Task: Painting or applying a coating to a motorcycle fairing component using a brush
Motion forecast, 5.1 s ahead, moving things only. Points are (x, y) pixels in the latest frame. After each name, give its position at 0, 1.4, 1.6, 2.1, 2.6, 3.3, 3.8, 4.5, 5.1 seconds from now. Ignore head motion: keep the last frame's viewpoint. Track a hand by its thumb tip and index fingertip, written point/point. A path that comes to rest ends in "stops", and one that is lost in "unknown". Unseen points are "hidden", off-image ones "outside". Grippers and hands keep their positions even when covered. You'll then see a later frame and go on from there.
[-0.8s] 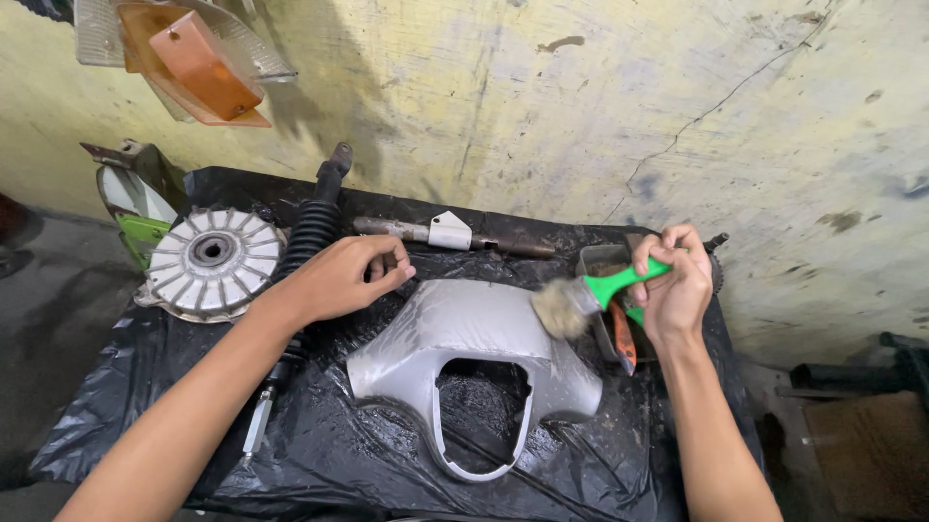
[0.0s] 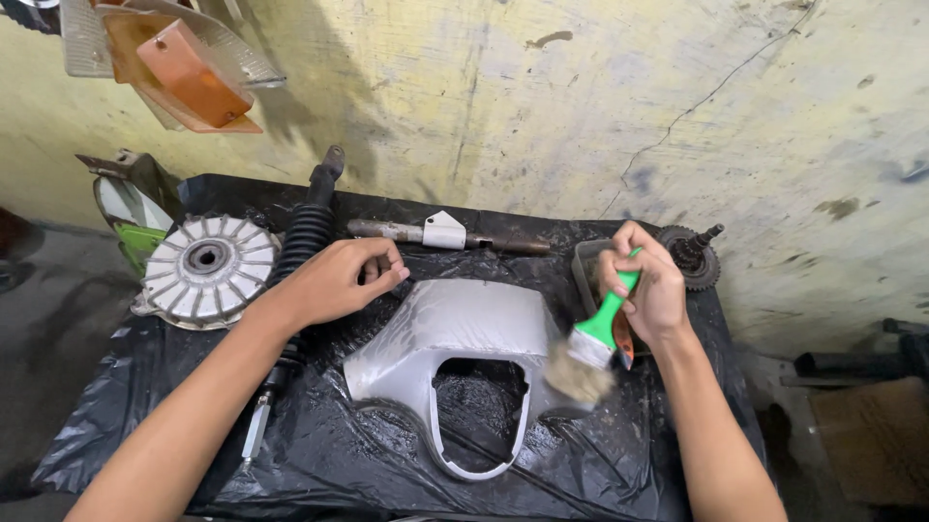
green-handled paintbrush: (598, 328) (602, 312) (615, 320) (611, 341) (611, 320) (583, 350) (592, 387) (607, 400) (576, 427)
right hand: (619, 262)/(627, 249) (638, 250)/(646, 239) (634, 252)/(642, 242) (603, 273)/(607, 260) (627, 251)/(635, 241) (585, 278)/(589, 270) (614, 326)/(613, 305) (684, 394)/(674, 381) (638, 387)/(627, 383)

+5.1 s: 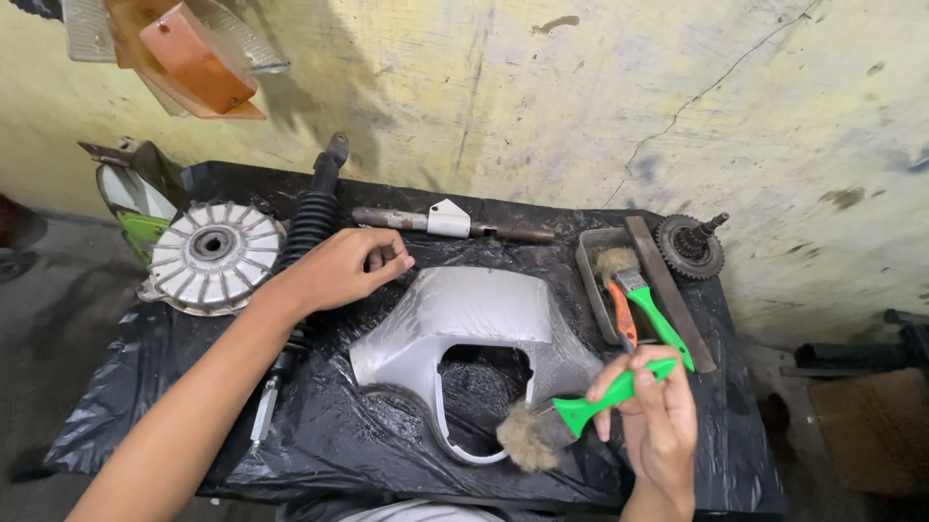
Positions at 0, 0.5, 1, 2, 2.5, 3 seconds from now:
green-handled paintbrush: (582, 412) (593, 395) (601, 378) (592, 349) (489, 302) (515, 257)
right hand: (645, 373)/(633, 369) (631, 375)/(649, 358) (645, 367)/(669, 364) (631, 336)/(665, 351) (522, 291)/(537, 258) (539, 235)/(571, 208)

